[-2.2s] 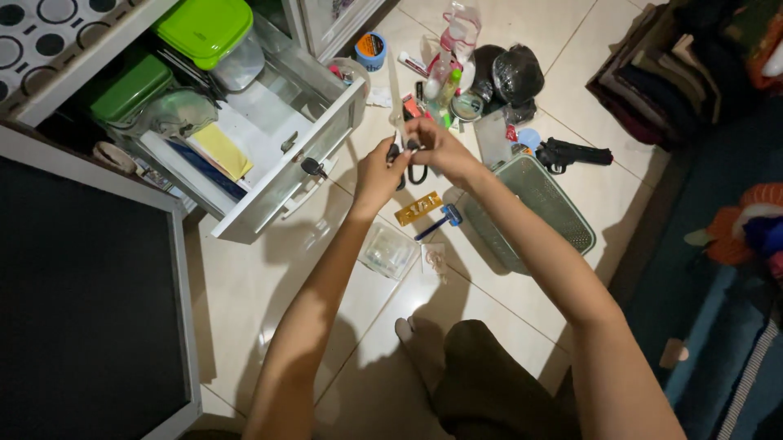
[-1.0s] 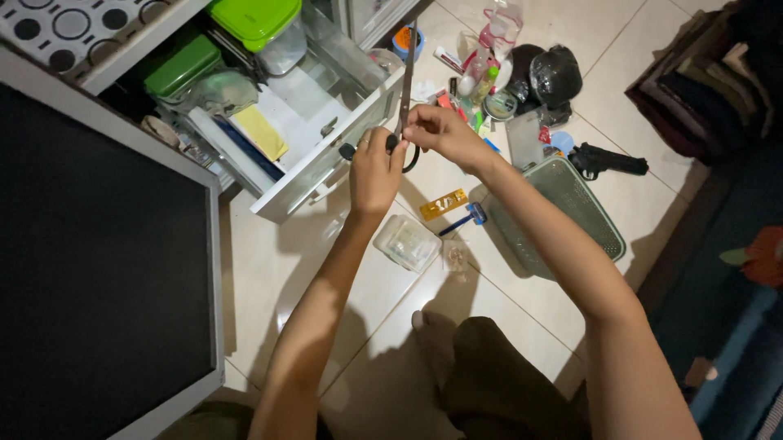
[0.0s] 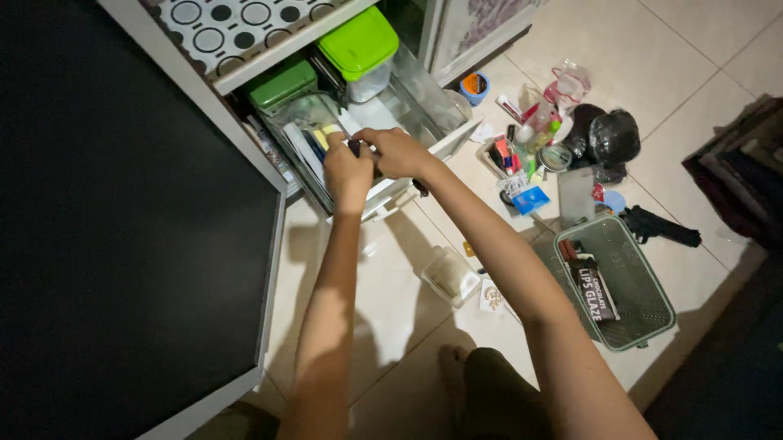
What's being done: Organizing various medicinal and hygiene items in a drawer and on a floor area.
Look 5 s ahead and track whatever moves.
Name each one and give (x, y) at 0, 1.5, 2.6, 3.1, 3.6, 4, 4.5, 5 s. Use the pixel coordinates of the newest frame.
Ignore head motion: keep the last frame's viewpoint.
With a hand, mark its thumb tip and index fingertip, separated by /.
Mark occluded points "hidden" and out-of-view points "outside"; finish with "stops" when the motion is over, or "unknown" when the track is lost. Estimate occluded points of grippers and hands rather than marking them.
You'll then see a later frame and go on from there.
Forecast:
large black-handled scissors: (354, 142) (317, 152) (335, 179) (335, 179) (338, 166) (337, 169) (333, 173) (348, 142)
left hand: (364, 143)/(343, 136) (306, 153)/(292, 126) (317, 145)/(298, 126) (337, 147)/(336, 142) (355, 163)/(342, 143) (329, 160)/(330, 150) (326, 174)/(329, 148) (323, 167)/(307, 144)
right hand: (365, 152)/(353, 137) (321, 168)/(317, 147) (392, 151)/(382, 142) (432, 160)/(423, 152) (405, 170)/(396, 166) (372, 181)/(360, 173) (344, 178)/(333, 162) (372, 128)/(365, 116)

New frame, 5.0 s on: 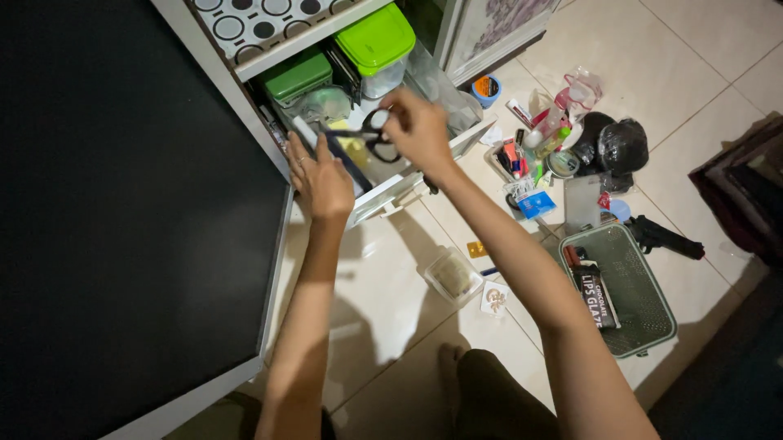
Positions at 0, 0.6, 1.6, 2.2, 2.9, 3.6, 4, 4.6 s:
large black-handled scissors: (365, 134) (370, 128) (366, 183) stops
left hand: (337, 159)/(321, 135) (353, 165)/(339, 158) (351, 175)/(370, 153) (372, 184)/(358, 181) (356, 193)/(352, 183) (383, 178)/(360, 173) (460, 174)/(458, 159) (491, 226)/(494, 207)
right hand: (389, 122)/(383, 109) (403, 136)/(394, 118) (394, 165)/(381, 160) (505, 162)/(494, 156) (486, 209)/(479, 203) (479, 213)/(471, 207) (479, 214)/(471, 209) (498, 212)/(491, 205)

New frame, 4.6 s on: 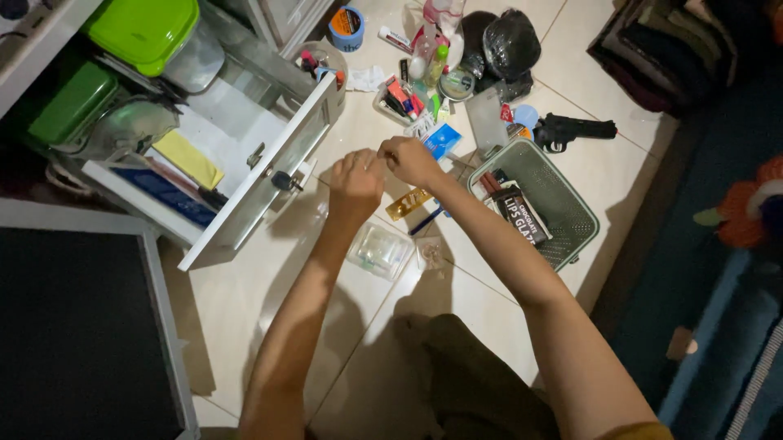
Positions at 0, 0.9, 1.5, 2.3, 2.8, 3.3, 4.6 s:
green plastic basket: (532, 205) (532, 205) (559, 245) (552, 196) (540, 195) stops
blue cotton swab packet: (438, 138) (438, 138) (438, 138) (432, 139) (427, 149) (431, 161) (428, 161)
left hand: (383, 181)/(379, 159) (459, 174)/(452, 158) (516, 229)/(507, 225) (475, 204)/(463, 207) (413, 167)/(398, 160) (423, 166)/(412, 157) (421, 167)/(422, 155)
right hand: (392, 160)/(383, 155) (468, 138)/(463, 133) (533, 170)/(534, 174) (440, 153)/(441, 119) (443, 160)/(446, 154) (430, 155)/(440, 131) (437, 157)/(428, 145)

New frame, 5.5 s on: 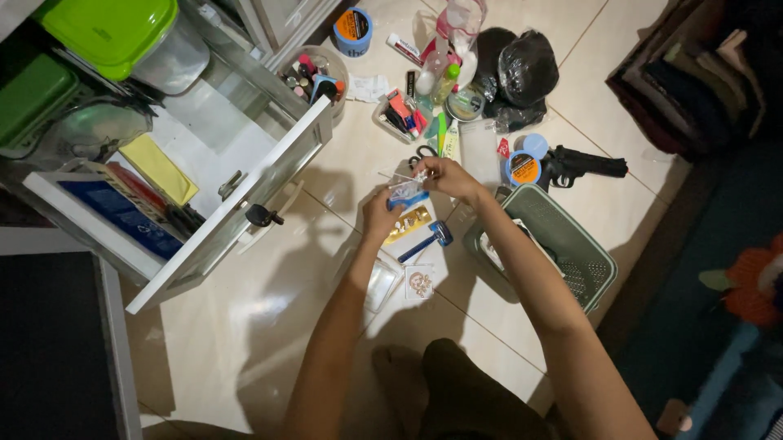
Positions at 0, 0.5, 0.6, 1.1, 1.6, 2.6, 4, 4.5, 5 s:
left hand: (402, 206)/(394, 189) (386, 206)/(381, 196) (385, 205)/(378, 199) (388, 205)/(382, 199) stops
right hand: (423, 189)/(413, 177) (427, 178)/(411, 159) (434, 174)/(420, 156) (418, 188)/(411, 181) (424, 185)/(414, 179) (425, 190)/(419, 185) (405, 166)/(409, 167) (426, 188)/(422, 181) (423, 166)/(424, 163)

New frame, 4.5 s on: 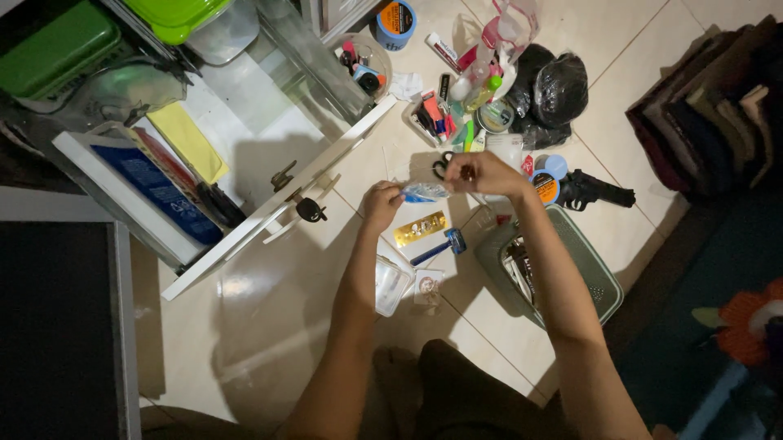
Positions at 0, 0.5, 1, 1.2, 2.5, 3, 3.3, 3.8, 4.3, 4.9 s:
small bunch of white cotton swabs: hidden hidden hidden hidden hidden (426, 166) (437, 162) (449, 174) (438, 182) (450, 182)
right hand: (451, 190)/(448, 182) (448, 166)/(449, 163) (433, 175)/(431, 166) (442, 168)/(438, 161) (433, 173)/(429, 166) (445, 179)/(448, 174) (461, 177)/(462, 173) (468, 174)/(466, 171) (462, 183)/(461, 179) (475, 182)/(470, 179)

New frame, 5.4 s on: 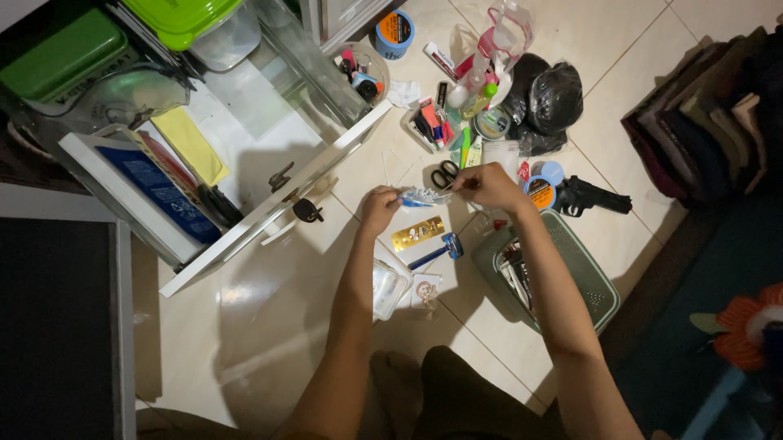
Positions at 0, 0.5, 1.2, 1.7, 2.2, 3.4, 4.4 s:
right hand: (459, 193)/(456, 187) (445, 195)/(442, 191) (452, 176)/(457, 167) (457, 173)/(459, 165) (442, 188)/(449, 170) (437, 195)/(428, 191) (429, 203)/(424, 200)

